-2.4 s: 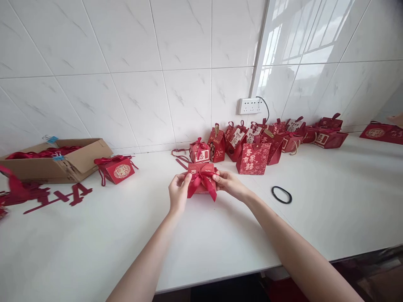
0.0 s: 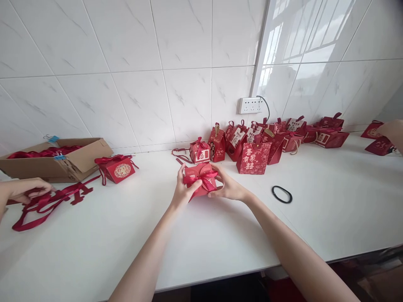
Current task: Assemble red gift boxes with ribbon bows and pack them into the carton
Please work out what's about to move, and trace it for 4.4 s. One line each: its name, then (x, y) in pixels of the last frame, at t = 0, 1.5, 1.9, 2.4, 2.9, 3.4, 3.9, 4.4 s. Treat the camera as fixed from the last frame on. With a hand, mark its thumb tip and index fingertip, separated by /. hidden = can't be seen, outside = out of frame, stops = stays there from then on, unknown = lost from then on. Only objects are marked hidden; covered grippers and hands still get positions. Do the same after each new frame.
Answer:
left hand: (202, 180)/(186, 164) (200, 180)/(190, 172) (201, 181)/(190, 173) (202, 181)/(191, 172) (202, 181)/(190, 172) (202, 179)/(190, 172) (188, 171)/(191, 169) (185, 168)/(193, 172)
right hand: (208, 196)/(206, 164) (212, 187)/(205, 168) (212, 179)/(220, 183) (214, 171)/(211, 177) (209, 191)/(213, 181) (211, 189)/(211, 185) (214, 171)/(223, 184) (211, 196)/(210, 164)

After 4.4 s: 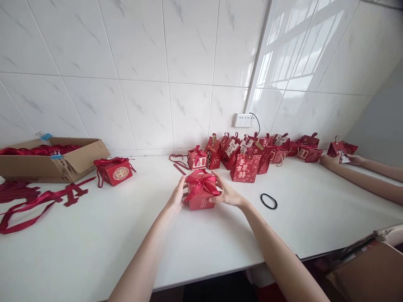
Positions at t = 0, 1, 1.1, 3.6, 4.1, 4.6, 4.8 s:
red gift box with bow, gold emblem and cord handle: (115, 171) (115, 171) (115, 171) (115, 171) (114, 171) (154, 161) (191, 175)
left hand: (186, 174)/(193, 178) outside outside (129, 183)/(112, 180) (124, 165)/(104, 169) (160, 170)/(142, 160) (191, 189)/(182, 166)

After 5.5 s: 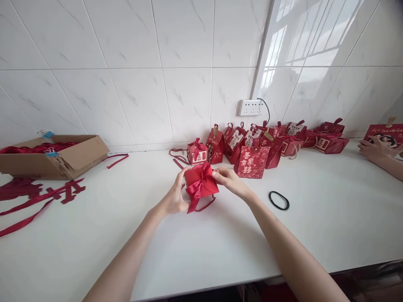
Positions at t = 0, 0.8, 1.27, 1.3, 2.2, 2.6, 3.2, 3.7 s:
left hand: (196, 202)/(189, 165) (194, 179)/(193, 173) (187, 176)/(188, 172) (189, 177)/(188, 172) (201, 184)/(189, 173) (204, 187)/(192, 173) (187, 177)/(189, 182) (183, 172)/(187, 169)
right hand: (209, 173)/(217, 180) (216, 194)/(223, 202) (211, 196)/(220, 203) (212, 196)/(220, 204) (216, 208)/(225, 214) (211, 172)/(216, 184) (211, 176)/(213, 185) (212, 176)/(212, 185)

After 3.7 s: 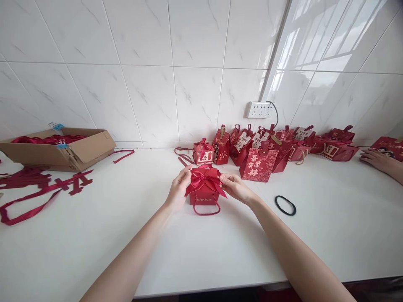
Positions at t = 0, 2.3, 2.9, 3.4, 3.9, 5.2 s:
red gift box with bow, gold emblem and cord handle: (204, 185) (202, 177) stops
left hand: (192, 168)/(195, 167) (194, 175)/(194, 181) (191, 175)/(189, 174) (192, 177)/(194, 182) (188, 174)/(193, 172) (197, 182)/(194, 183)

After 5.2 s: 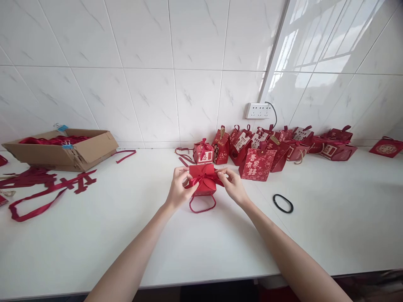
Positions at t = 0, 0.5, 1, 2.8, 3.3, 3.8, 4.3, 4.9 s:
red gift box with bow, gold emblem and cord handle: (203, 180) (203, 180) (203, 179) (206, 185) (205, 195) (207, 183) (210, 186) (206, 186)
left hand: (198, 183)/(194, 185) (191, 174)/(191, 178) (193, 175)/(189, 182) (196, 176)/(195, 176) (195, 179)/(196, 186) (198, 181)/(196, 185) (200, 180)/(198, 186) (208, 183)/(194, 171)
right hand: (219, 172)/(219, 179) (220, 170)/(220, 176) (222, 171)/(219, 176) (361, 158)/(333, 174) (218, 180)/(219, 194) (220, 174)/(219, 180) (230, 178)/(229, 187) (221, 181)/(222, 189)

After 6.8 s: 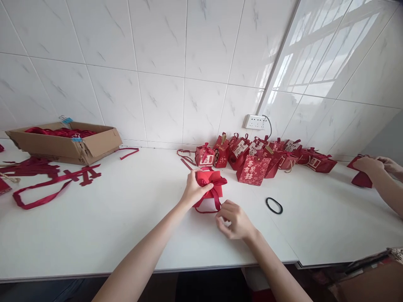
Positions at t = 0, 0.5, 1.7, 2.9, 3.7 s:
left hand: (212, 185)/(203, 172) (211, 184)/(202, 171) (203, 176)/(200, 176) (199, 174)/(198, 179) (197, 173)/(196, 180)
right hand: (219, 213)/(220, 221) (219, 174)/(221, 182) (225, 175)/(228, 182) (226, 174)/(225, 181) (223, 175)/(223, 183)

